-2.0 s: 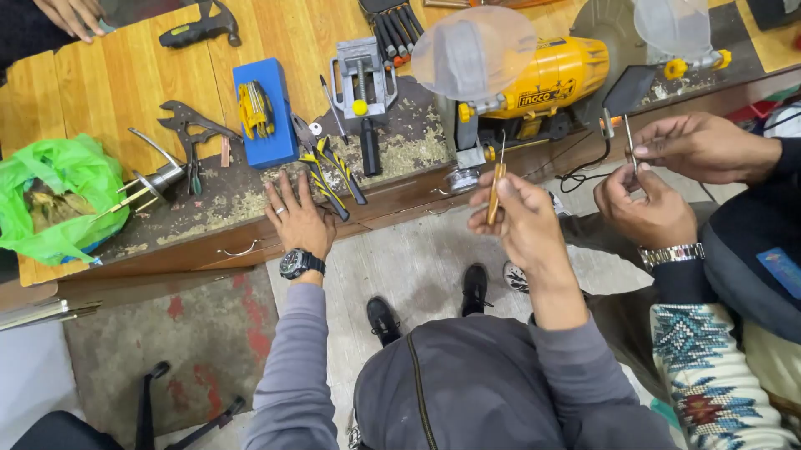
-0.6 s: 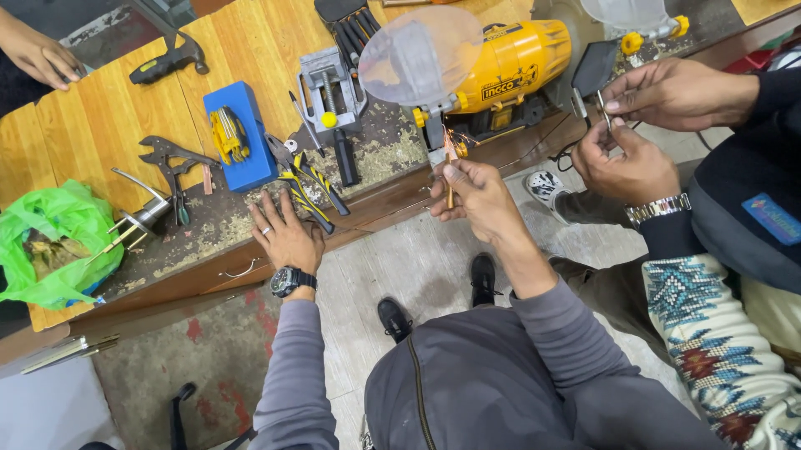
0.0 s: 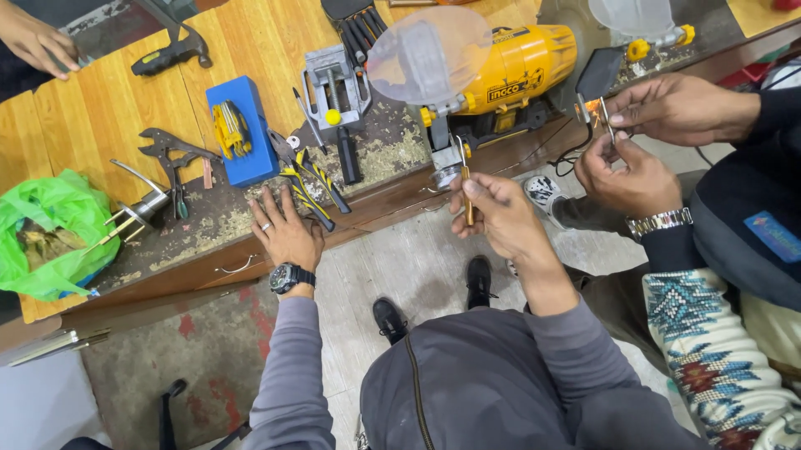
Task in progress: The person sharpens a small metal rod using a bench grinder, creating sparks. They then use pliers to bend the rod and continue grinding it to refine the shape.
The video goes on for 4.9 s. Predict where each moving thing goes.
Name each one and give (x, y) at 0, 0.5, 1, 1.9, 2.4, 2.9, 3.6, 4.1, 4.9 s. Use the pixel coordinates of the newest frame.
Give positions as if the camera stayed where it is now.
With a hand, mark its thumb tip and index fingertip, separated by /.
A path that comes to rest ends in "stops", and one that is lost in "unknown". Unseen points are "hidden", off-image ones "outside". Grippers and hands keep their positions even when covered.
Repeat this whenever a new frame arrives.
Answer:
thin metal hook pick with wooden handle: (466, 180) (466, 195) (441, 229) (358, 284) (358, 288) (356, 290) (340, 289) (336, 285) (451, 164)
left hand: (317, 230)/(282, 186) (316, 229)/(283, 187) (325, 228)/(306, 209) (343, 286)/(347, 269) (345, 290)/(351, 275) (335, 297)/(336, 282) (328, 300)/(321, 282) (320, 293)/(321, 275) (292, 255)/(238, 221)
right hand: (466, 182)/(452, 185) (464, 198)/(451, 197) (437, 241)/(432, 237) (353, 284)/(348, 284) (361, 288)/(356, 290) (369, 284)/(352, 289) (358, 286)/(345, 301) (345, 292)/(336, 296) (451, 165)/(442, 171)

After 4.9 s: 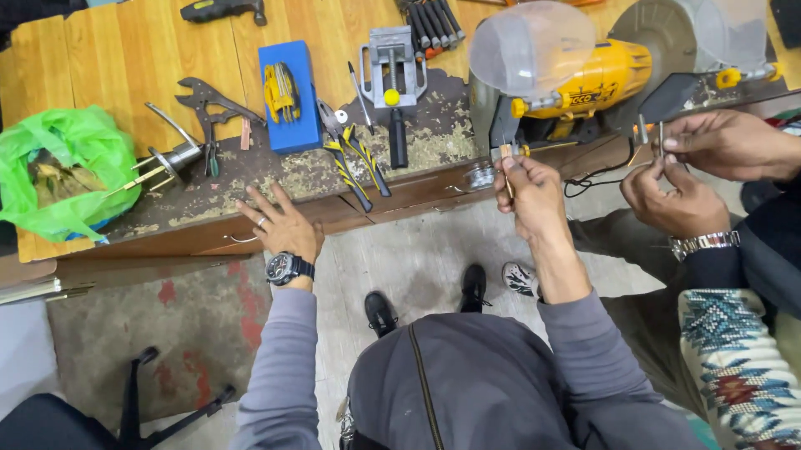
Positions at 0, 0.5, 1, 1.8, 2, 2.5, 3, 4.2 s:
thin metal hook pick with wooden handle: (507, 159) (507, 160) (508, 161) (536, 170) (521, 154) stops
right hand: (507, 160)/(496, 164) (508, 157)/(498, 162) (510, 164)/(499, 169) (539, 173)/(526, 176) (524, 154)/(510, 159) (516, 157)/(504, 163) stops

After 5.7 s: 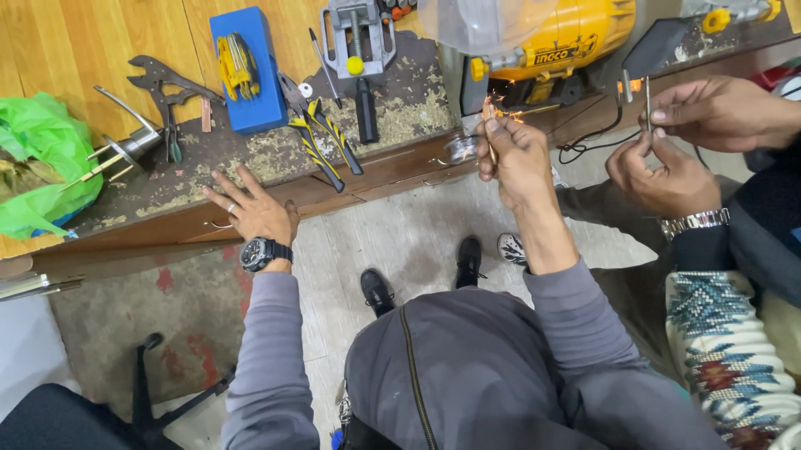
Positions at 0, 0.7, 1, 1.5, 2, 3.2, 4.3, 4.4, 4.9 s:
thin metal hook pick with wooden handle: (489, 122) (497, 174) (474, 215) (449, 241) (454, 240) (482, 121) (483, 121) (482, 122) (484, 130)
left hand: (291, 206)/(237, 167) (287, 208)/(238, 170) (353, 187)/(345, 168) (384, 227)/(384, 209) (386, 237)/(394, 221) (319, 213)/(266, 164) stops
right hand: (492, 122)/(478, 131) (499, 182)/(482, 180) (480, 219)/(463, 223) (460, 248)/(447, 260) (466, 245)/(461, 267) (484, 118)/(471, 126) (486, 124)/(472, 132) (487, 126)/(472, 133) (488, 132)/(475, 140)

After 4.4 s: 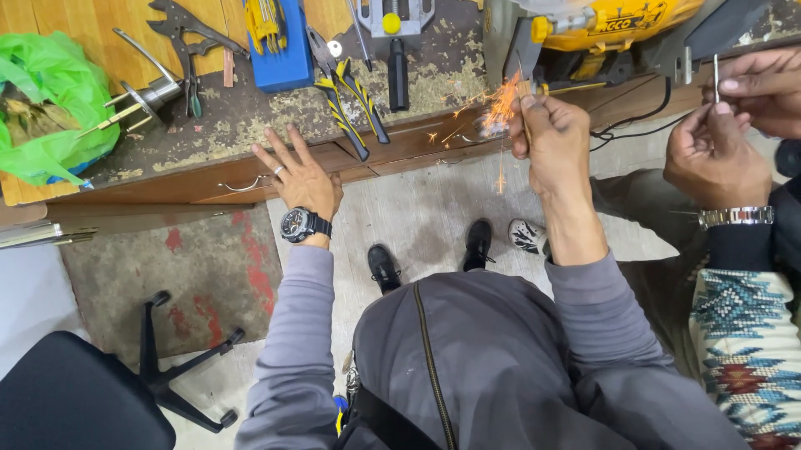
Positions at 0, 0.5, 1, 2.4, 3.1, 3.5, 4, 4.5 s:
thin metal hook pick with wooden handle: (523, 96) (525, 105) (527, 110) (537, 98) (530, 91) (530, 96) (529, 104) (545, 115)
right hand: (528, 101)/(512, 107) (529, 107)/(514, 115) (528, 112)/(514, 120) (535, 104)/(527, 98) (530, 93)/(528, 90) (530, 97)/(528, 95) (531, 107)/(527, 104) (547, 122)/(542, 115)

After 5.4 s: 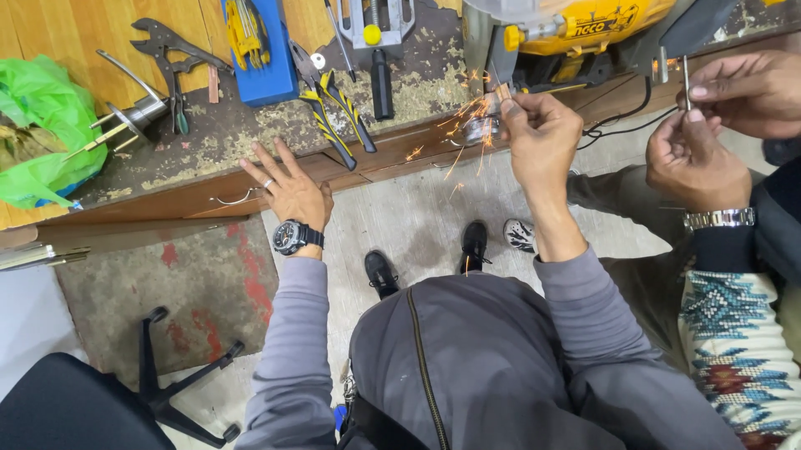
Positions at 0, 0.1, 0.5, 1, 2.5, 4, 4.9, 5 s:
thin metal hook pick with wooden handle: (504, 99) (505, 99) (509, 103) (513, 107) (514, 94) (515, 89) (547, 146) (547, 145)
right hand: (504, 103)/(503, 100) (506, 103)/(503, 103) (511, 108)/(508, 104) (517, 113)/(515, 109) (516, 95)/(514, 92) (515, 92)/(514, 95) (550, 159)/(552, 151) (550, 158)/(553, 150)

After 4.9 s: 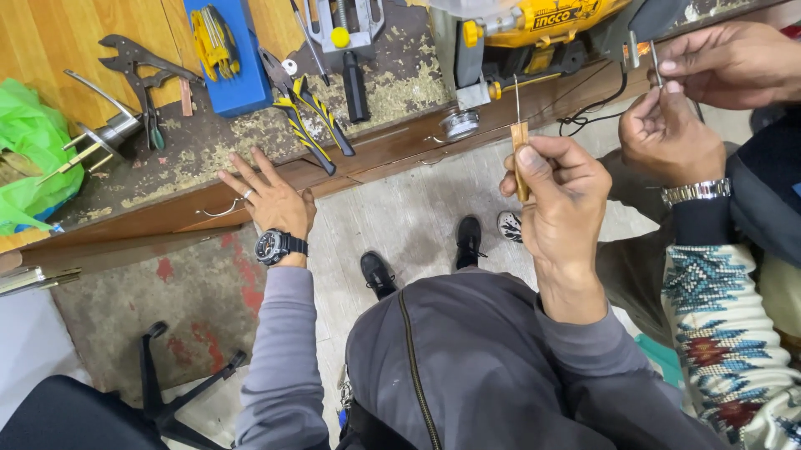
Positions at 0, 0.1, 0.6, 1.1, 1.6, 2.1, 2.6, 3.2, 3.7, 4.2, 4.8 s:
thin metal hook pick with wooden handle: (519, 139) (519, 138) (479, 112) (475, 102) (476, 99) (477, 96) (476, 92) (475, 104) (499, 143) (521, 165) (527, 143)
right hand: (523, 152)/(525, 144) (523, 151)/(525, 143) (481, 115)/(481, 113) (483, 102)/(482, 102) (481, 104)/(480, 103) (479, 97)/(476, 98) (478, 92)/(475, 95) (481, 107)/(478, 107) (506, 151)/(504, 147) (529, 173)/(514, 168) (535, 152)/(508, 141)

